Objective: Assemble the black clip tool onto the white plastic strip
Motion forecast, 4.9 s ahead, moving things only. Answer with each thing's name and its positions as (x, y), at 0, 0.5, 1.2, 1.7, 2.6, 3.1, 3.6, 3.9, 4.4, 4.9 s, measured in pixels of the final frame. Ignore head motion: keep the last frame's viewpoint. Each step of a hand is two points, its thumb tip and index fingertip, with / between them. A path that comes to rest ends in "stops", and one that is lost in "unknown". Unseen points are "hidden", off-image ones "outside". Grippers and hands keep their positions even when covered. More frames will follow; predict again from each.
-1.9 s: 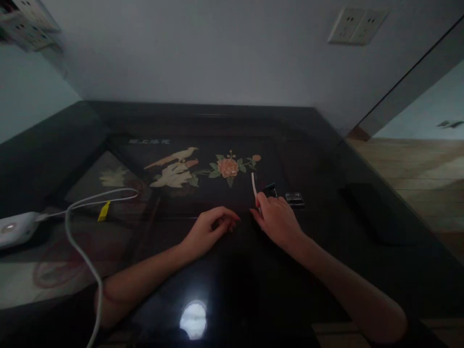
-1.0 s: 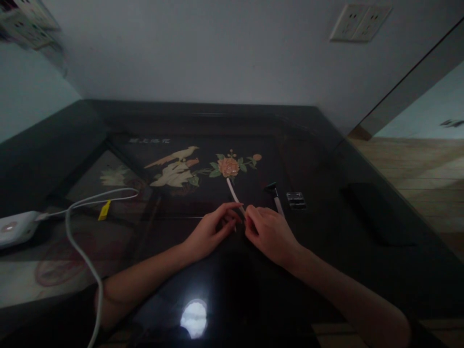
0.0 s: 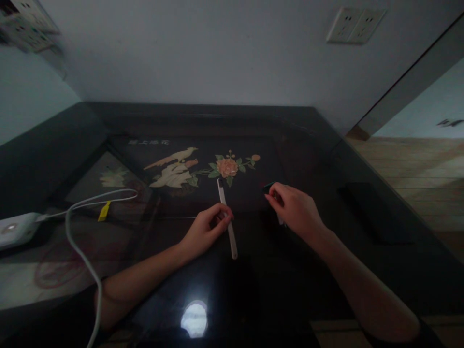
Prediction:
white toothbrush: (228, 218) (190, 202) (189, 202) (190, 205) stops
black and silver razor handle: (279, 215) (277, 205) (245, 207) (219, 214) (219, 208) stops
green and black razor cartridge: (268, 188) (268, 186) (236, 186) (229, 186) (218, 188) stops
clear plastic razor blade case: (293, 199) (293, 199) (293, 199) (293, 199) (293, 200) (257, 204) (248, 203) stops
left hand: (232, 218)/(232, 220) (191, 198)/(194, 200) (192, 201)/(195, 201) (193, 203)/(196, 203) (192, 203)/(194, 202) (194, 202)/(194, 201) (194, 202)/(194, 202) (196, 201)/(196, 201) (194, 197)/(193, 195) (180, 184)/(180, 190)
right hand: (268, 196)/(270, 199) (274, 204)/(274, 201) (244, 207)/(241, 204) (218, 206)/(217, 200) (294, 209)/(292, 188) (260, 210)/(258, 197) (250, 211)/(247, 196) (251, 211)/(249, 197) (255, 204)/(253, 191) (301, 178)/(306, 190)

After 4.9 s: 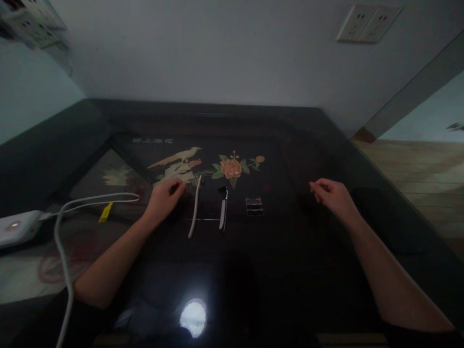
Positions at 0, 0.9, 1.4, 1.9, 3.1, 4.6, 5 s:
right hand: (308, 181)/(312, 194) (302, 189)/(306, 197) stops

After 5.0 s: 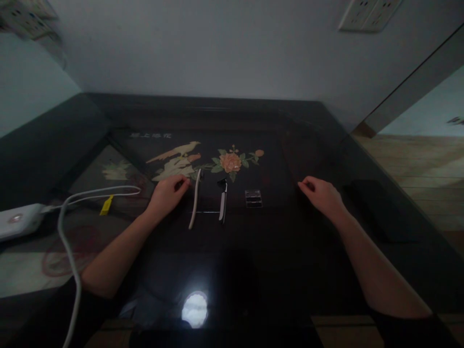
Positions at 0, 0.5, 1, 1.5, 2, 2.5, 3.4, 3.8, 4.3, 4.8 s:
green and black razor cartridge: (222, 182) (222, 182) (222, 182) (222, 182) (222, 182) (222, 182) (222, 182) (222, 182) (220, 184) (230, 186)
left hand: (189, 183)/(188, 188) (188, 182)/(189, 188) (189, 183)/(189, 187) (189, 182)/(188, 188) (189, 183)/(189, 188) (189, 183)/(189, 188) (189, 182)/(190, 186) (215, 194)/(213, 199) (224, 200)/(220, 203) (228, 206)/(228, 203)

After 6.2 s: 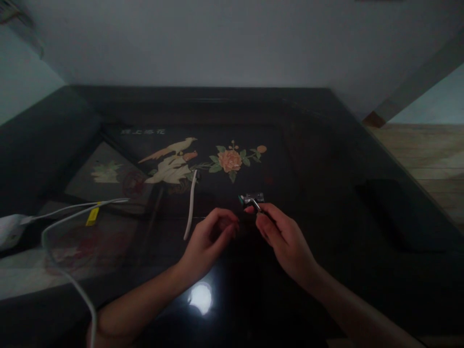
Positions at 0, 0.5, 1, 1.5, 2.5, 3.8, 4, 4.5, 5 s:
black and silver razor handle: (261, 213) (253, 220) (252, 221) (253, 223) (254, 220) (251, 213) (237, 193) (227, 190) hidden
green and black razor cartridge: (243, 201) (229, 212) (228, 211) (229, 213) (227, 215) (239, 231) (240, 231) (239, 235) (244, 244)
left hand: (236, 224)/(237, 223) (232, 222)/(232, 207) (233, 221)/(233, 206) (233, 224)/(232, 209) (231, 226)/(233, 208) (248, 252)/(245, 221) (246, 257)/(243, 224) (244, 262)/(244, 227) (245, 278)/(247, 233)
right hand: (257, 214)/(245, 214) (249, 226)/(236, 209) (248, 227)/(236, 211) (249, 229)/(232, 214) (255, 226)/(239, 210) (248, 200)/(252, 200) (236, 199)/(235, 200) (229, 197)/(229, 194) (195, 199)/(203, 202)

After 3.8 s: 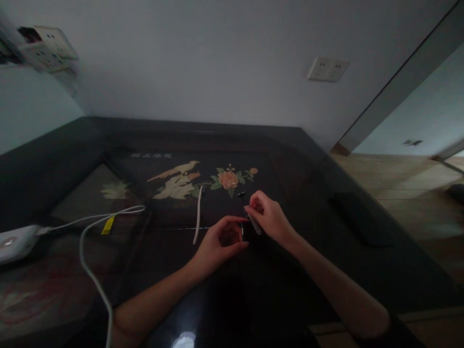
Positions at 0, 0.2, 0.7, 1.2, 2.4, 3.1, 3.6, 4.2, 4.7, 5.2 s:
white toothbrush: (199, 214) (199, 214) (199, 214) (199, 214) (255, 186) (257, 220) (259, 219) (265, 224) (252, 249) (269, 202)
black and silver razor handle: (251, 217) (239, 202) (230, 201) hidden (234, 211) stops
green and black razor cartridge: (241, 233) (242, 232) (240, 234) (245, 241) (240, 225) (246, 233) (248, 236) (255, 243) (244, 231) (234, 219)
left hand: (251, 244)/(247, 223) (250, 245)/(246, 223) (249, 247)/(247, 224) (250, 261)/(249, 229) (245, 238)/(243, 216) (247, 246)/(248, 227) (248, 247)/(248, 227) (246, 227)/(257, 251) (252, 253)/(260, 271) (232, 215)/(242, 217)
right hand: (247, 207)/(250, 207) (237, 208)/(236, 209) (231, 208)/(230, 205) (204, 208)/(209, 211) (256, 193)/(249, 192) (247, 237)/(248, 237) (248, 233)/(249, 237) (253, 241)/(255, 245) (249, 261)/(253, 271) (265, 217)/(256, 215)

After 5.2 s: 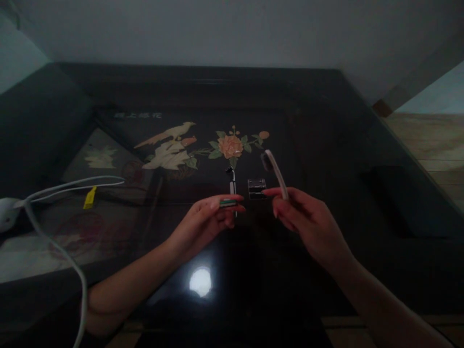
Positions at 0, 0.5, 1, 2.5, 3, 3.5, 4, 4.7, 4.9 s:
white toothbrush: (281, 181) (254, 201) (249, 206) (248, 211) (246, 213) (251, 208) (247, 212) (245, 215) (251, 206)
green and black razor cartridge: (228, 203) (222, 197) stops
left hand: (224, 200)/(241, 199) (222, 199)/(228, 187) stops
right hand: (272, 201)/(261, 196) (256, 214)/(243, 207) (252, 217)/(240, 215) (249, 225)/(239, 223) (247, 228)/(238, 225) (250, 219)/(242, 218) (247, 225)/(238, 226) (246, 230)/(238, 230) (250, 219)/(243, 221)

